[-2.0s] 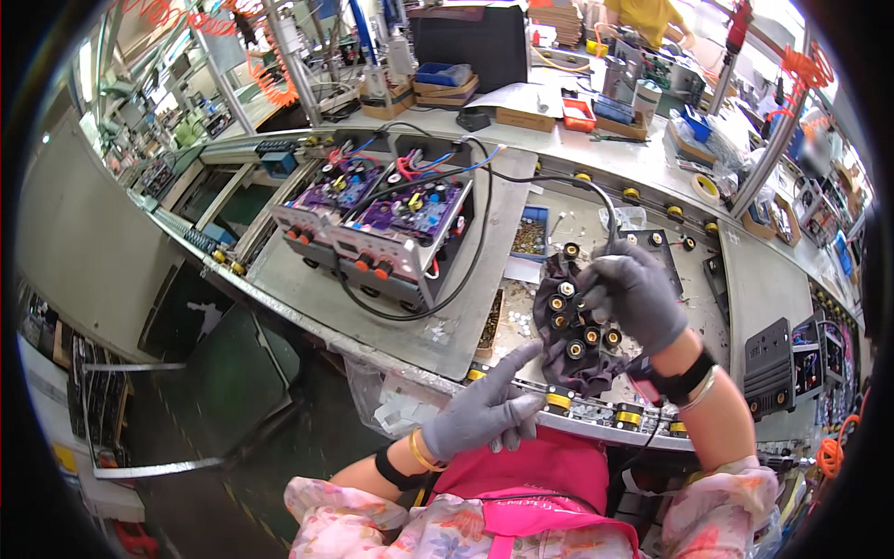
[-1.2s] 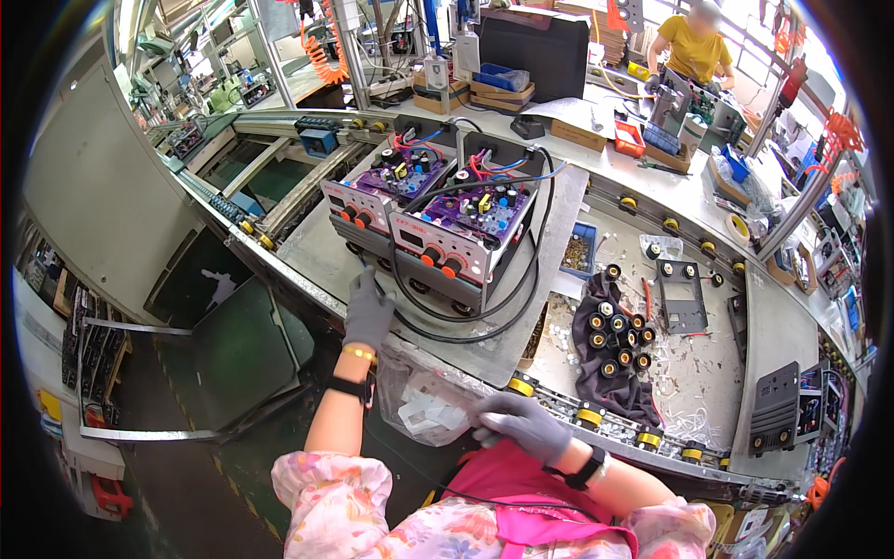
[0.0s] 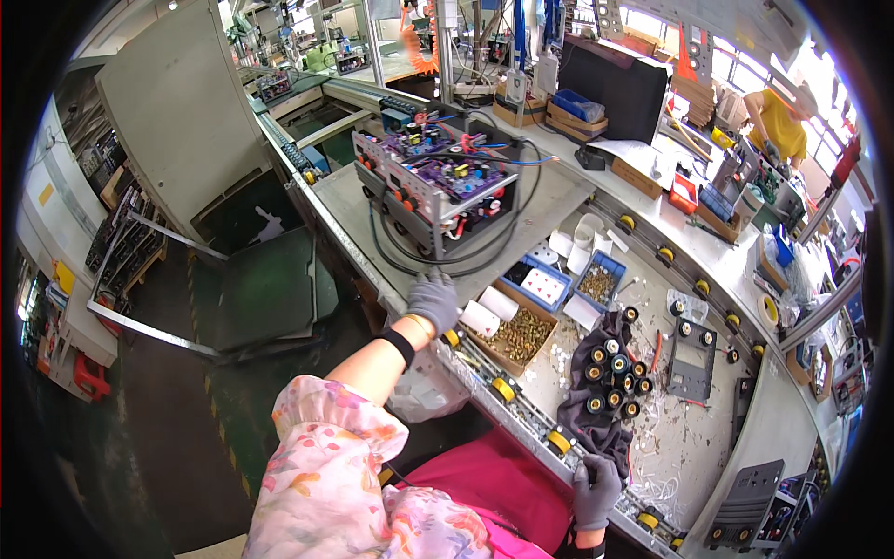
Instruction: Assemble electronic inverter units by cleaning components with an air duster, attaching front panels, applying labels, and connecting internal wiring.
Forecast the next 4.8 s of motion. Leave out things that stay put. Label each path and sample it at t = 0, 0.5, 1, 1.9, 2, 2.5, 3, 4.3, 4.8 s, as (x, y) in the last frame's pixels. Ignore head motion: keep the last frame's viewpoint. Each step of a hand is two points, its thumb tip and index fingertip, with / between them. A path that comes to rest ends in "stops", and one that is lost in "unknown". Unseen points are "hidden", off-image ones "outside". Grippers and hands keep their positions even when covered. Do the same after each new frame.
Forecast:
gray conveyor pallet: (440, 214) (355, 93) stops
inverter unit with red knobs: (402, 161) (317, 86) (317, 86) hidden hidden hidden hidden hidden hidden
inverter unit with red knobs: (451, 194) (331, 101) stops
gray conveyor pallet: (768, 447) (768, 447) (772, 451) (709, 430) (697, 420) (646, 381) stops
open gray inverter unit: (758, 509) (758, 509) (758, 509) (728, 475) (715, 461) (674, 415) (671, 384) (691, 337) (691, 337)
open gray inverter unit: hidden hidden hidden (789, 490) (783, 488) (761, 477) (752, 471) (634, 403) (629, 409)
left hand: (449, 304)/(440, 271) (478, 317)/(478, 288) (512, 374)/(515, 344) (512, 370)/(512, 345) (508, 366)/(509, 341) (580, 405)/(596, 373) (634, 404)/(633, 384) (639, 278)/(646, 267) (475, 322)/(473, 292)
right hand: (584, 467)/(588, 462) (644, 474)/(647, 465) (703, 517)/(727, 502) (593, 418)/(601, 422) (560, 399)/(572, 384) (728, 473)/(741, 463) (712, 471)/(728, 466) (597, 464)/(629, 433) (612, 469)/(645, 448)

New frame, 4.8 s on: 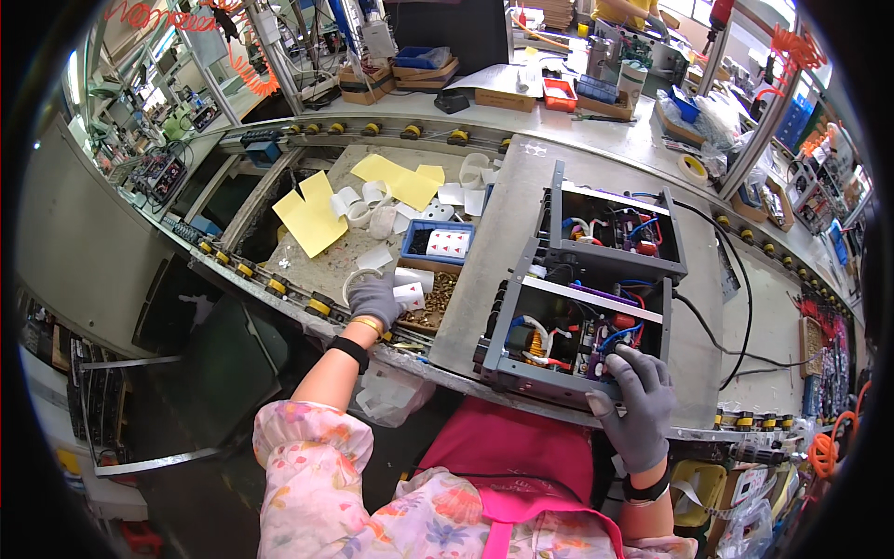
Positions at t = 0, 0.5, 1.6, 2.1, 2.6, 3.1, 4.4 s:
white sticker sheet with red triangles: (408, 296) (495, 371) (568, 443) (564, 445) (551, 418) (559, 420) (572, 419)
left hand: (404, 307)/(390, 280) (474, 381)/(474, 334) (566, 451)/(578, 424) (556, 455)/(574, 429) (547, 441)/(560, 408) (563, 440)/(576, 413) (570, 444)/(572, 407)
right hand: (589, 395)/(614, 361) (588, 414)/(615, 369) (588, 454)/(589, 437) (630, 392)/(634, 389) (637, 387)/(634, 373) (577, 443)/(587, 422) (587, 445)/(596, 439)

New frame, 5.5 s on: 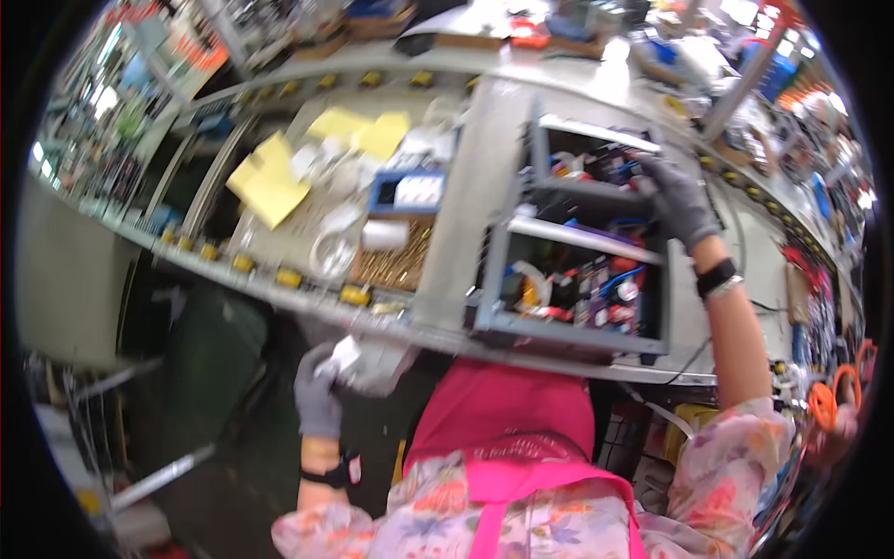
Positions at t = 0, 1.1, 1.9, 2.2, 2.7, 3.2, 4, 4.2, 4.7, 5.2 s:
long barcode label strip: (703, 442) (703, 442) (703, 442) (703, 442) (703, 442) (757, 457) (768, 467) (761, 469) (770, 482) (763, 516)
left hand: (333, 368)/(329, 350) (362, 415)/(350, 400) (338, 408)/(317, 399) (359, 415)/(335, 397) (607, 465)/(627, 440) (623, 461)/(637, 441) (641, 477)/(668, 459) (640, 479)/(668, 462) (628, 487)/(675, 468) (624, 495)/(665, 470)
right hand: (647, 176)/(644, 151) (619, 413)/(616, 407) (589, 429)/(589, 422) (594, 433)/(594, 424) (637, 437)/(646, 429) (639, 421)/(642, 414) (671, 477)/(667, 466) (664, 486)/(673, 474) (659, 483)/(674, 472) (675, 506)/(689, 501)

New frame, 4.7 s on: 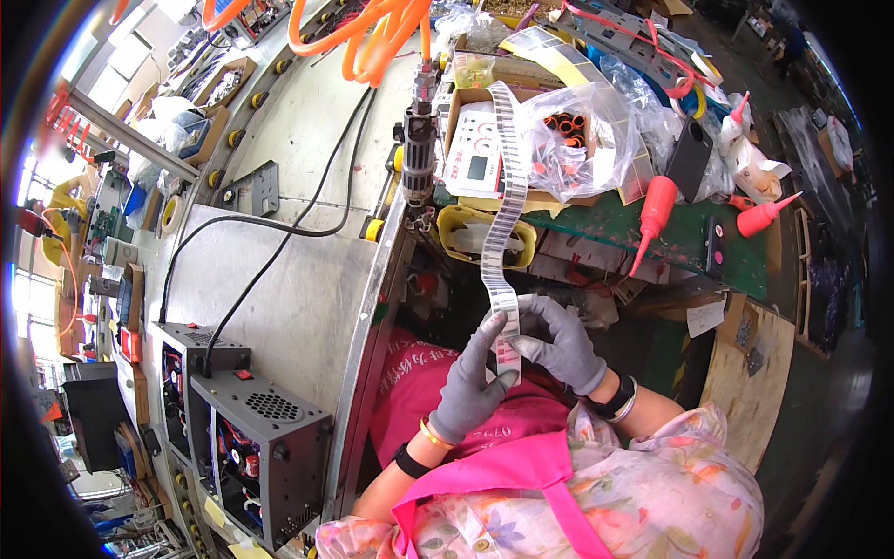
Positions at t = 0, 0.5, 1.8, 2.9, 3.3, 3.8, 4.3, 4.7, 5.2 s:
long barcode label strip: (504, 224) (574, 311) (682, 441) (446, 521) outside outside (719, 441) (599, 335) (563, 302)
black handheld barcode scanner: (714, 245) (714, 245) (722, 228) (650, 358) (648, 372) (638, 368) (634, 347) (633, 342) (609, 363)
left hand: (512, 375)/(498, 314) (515, 392)/(494, 334) (533, 396)/(539, 369) (544, 409)/(548, 377) (551, 413)/(557, 382) (548, 390)/(552, 356) (546, 356)/(554, 321) (548, 363)/(553, 327) (547, 364)/(550, 337)
right hand: (513, 341)/(512, 302) (570, 301)/(570, 273) (705, 237)/(726, 229) (624, 377)/(658, 320) (615, 393)/(653, 338) (590, 387)/(628, 345) (583, 363)/(631, 312) (584, 351)/(634, 303) (554, 370)/(596, 325)

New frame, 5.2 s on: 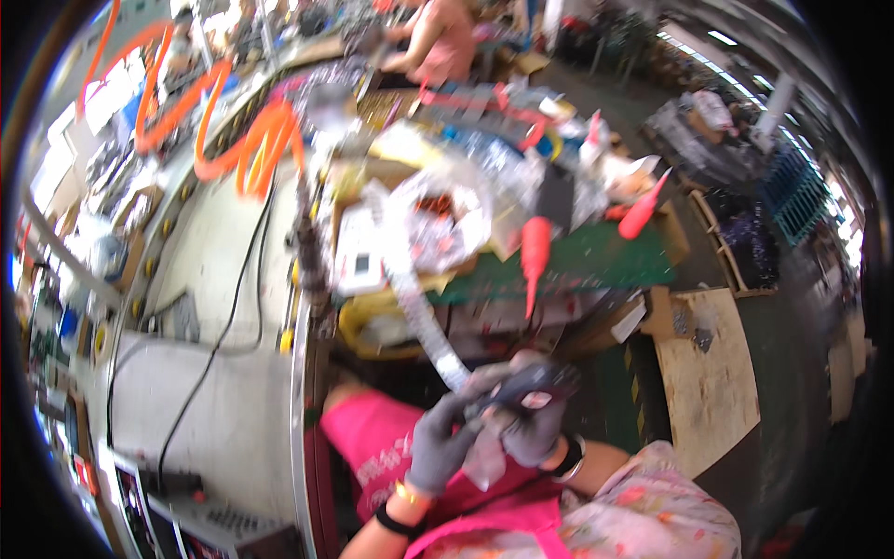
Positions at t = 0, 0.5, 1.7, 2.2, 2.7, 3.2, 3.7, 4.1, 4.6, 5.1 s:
long barcode label strip: (423, 321) (411, 301) (414, 309) (410, 301) (425, 322) (427, 331) (427, 327) (414, 314) stops
black handheld barcode scanner: (531, 391) (509, 409) (499, 408) (499, 406) (516, 407) (518, 406) (499, 400) (487, 398) (502, 386) (421, 466)
left hand: (482, 421)/(475, 396) (477, 427)/(473, 405) (472, 439)/(468, 415) (474, 436)/(468, 416) (481, 438)/(471, 407) (482, 436)/(474, 406) (480, 437)/(473, 411) (472, 441)/(466, 413) (462, 437)/(460, 412) (457, 434)/(460, 411)
right hand: (481, 416)/(504, 363) (468, 437)/(487, 383) (462, 431)/(468, 393) (460, 431)/(463, 395) (472, 433)/(488, 383) (476, 433)/(493, 381) (463, 427)/(469, 381) (458, 425)/(460, 385) (470, 414)/(480, 371) (419, 505)/(400, 474)

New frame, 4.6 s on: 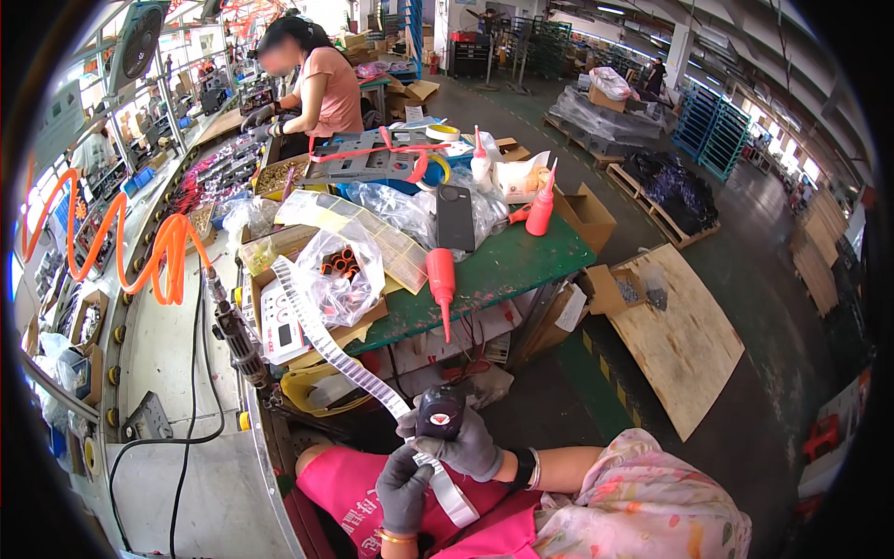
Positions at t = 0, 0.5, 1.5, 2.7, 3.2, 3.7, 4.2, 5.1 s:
long barcode label strip: (349, 368) (350, 369) (362, 377) stops
black handheld barcode scanner: (440, 414) (393, 503) (436, 437) (456, 423) (458, 419) (450, 426) (448, 432) (448, 414)
left hand: (427, 468)/(417, 446) (421, 467)/(418, 445) (430, 470)/(418, 441) (443, 463)/(437, 443) (442, 463)/(428, 437) stops
right hand: (418, 447)/(416, 405) (403, 540)/(377, 516) (421, 489)/(406, 442) (430, 457)/(430, 404) (434, 453)/(435, 398) (427, 460)/(424, 411) (423, 467)/(421, 414) (422, 448)/(423, 396)

